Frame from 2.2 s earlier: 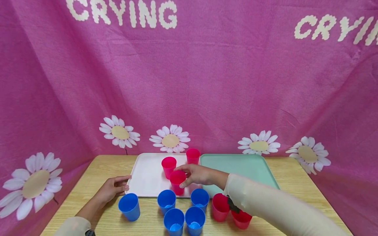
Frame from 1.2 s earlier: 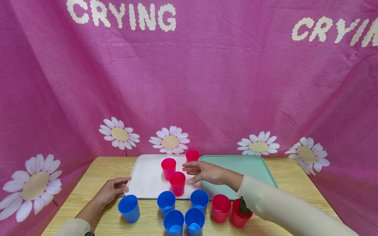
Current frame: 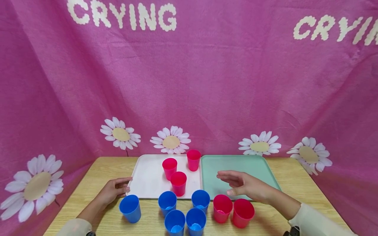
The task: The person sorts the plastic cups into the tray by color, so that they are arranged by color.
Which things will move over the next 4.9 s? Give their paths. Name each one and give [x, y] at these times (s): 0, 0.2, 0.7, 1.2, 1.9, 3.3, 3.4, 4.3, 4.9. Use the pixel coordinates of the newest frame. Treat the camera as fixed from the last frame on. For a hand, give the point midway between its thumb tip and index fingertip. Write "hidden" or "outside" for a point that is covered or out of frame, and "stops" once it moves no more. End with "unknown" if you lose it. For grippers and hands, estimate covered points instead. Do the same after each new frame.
red plastic cup: [243, 213] [243, 213] [243, 213] [243, 213] [244, 210] [214, 173] [210, 172] [193, 171] [190, 173]
right hand: [223, 178] [230, 182] [240, 192] [239, 200] [242, 199] [213, 164] [210, 163] [194, 163] [190, 166]

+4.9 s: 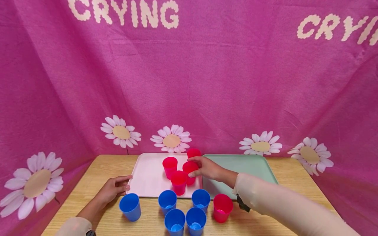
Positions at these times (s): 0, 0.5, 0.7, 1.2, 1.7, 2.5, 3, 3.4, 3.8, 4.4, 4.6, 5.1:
red plastic cup: [223, 207] [223, 207] [223, 207] [223, 207] [223, 207] [222, 208] [224, 206] [225, 190] [212, 169] [189, 149] [183, 145] [177, 146]
right hand: [190, 165] [194, 163] [198, 164] [214, 175] [226, 190] [224, 199] [224, 195] [226, 180] [214, 161] [191, 142] [185, 138] [179, 140]

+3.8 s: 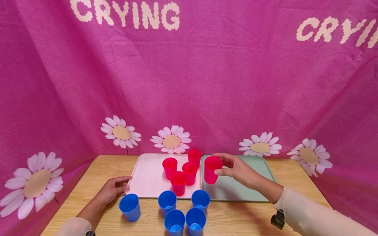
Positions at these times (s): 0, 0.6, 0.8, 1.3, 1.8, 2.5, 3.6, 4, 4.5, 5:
red plastic cup: [212, 169] [189, 150] [183, 146] [177, 147] [173, 150] [171, 153] stops
right hand: [214, 161] [191, 142] [185, 139] [179, 140] [173, 144] [173, 148] [181, 142] [194, 141] [213, 147] [240, 157]

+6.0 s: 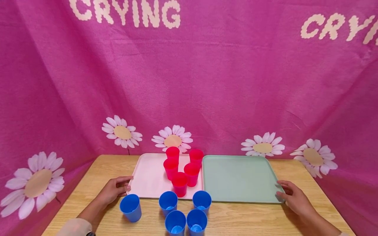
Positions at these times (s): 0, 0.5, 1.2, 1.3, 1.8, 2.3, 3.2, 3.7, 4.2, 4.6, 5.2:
blue plastic cup: [131, 207] [131, 207] [131, 207] [131, 207] [131, 207] [131, 207] [136, 198] [147, 179] [161, 166] [177, 160] [202, 156]
left hand: [137, 180] [137, 180] [133, 183] [132, 183] [135, 191] [137, 196] [142, 187] [152, 170] [164, 157] [181, 151] [205, 146]

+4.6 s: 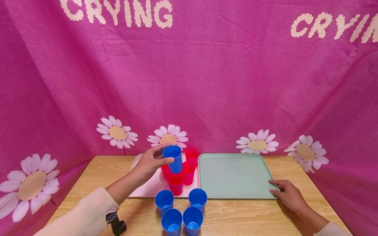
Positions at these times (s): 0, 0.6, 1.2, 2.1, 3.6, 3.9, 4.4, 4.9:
blue plastic cup: [173, 159] [197, 154] [214, 153] [218, 160] stops
left hand: [176, 150] [200, 145] [217, 146] [220, 153] [209, 153] [201, 162] [177, 175] [165, 187]

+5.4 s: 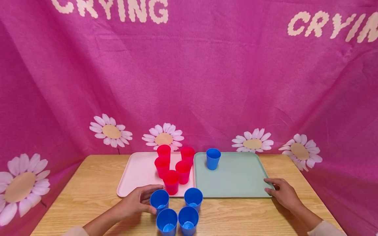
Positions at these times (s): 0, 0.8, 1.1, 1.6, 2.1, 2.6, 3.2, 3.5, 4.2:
blue plastic cup: [159, 200] [159, 199] [155, 196] [158, 183] [181, 170] [202, 168] [209, 170] stops
left hand: [165, 192] [166, 191] [162, 185] [164, 173] [185, 160] [206, 158] [212, 160] [212, 161] [211, 163]

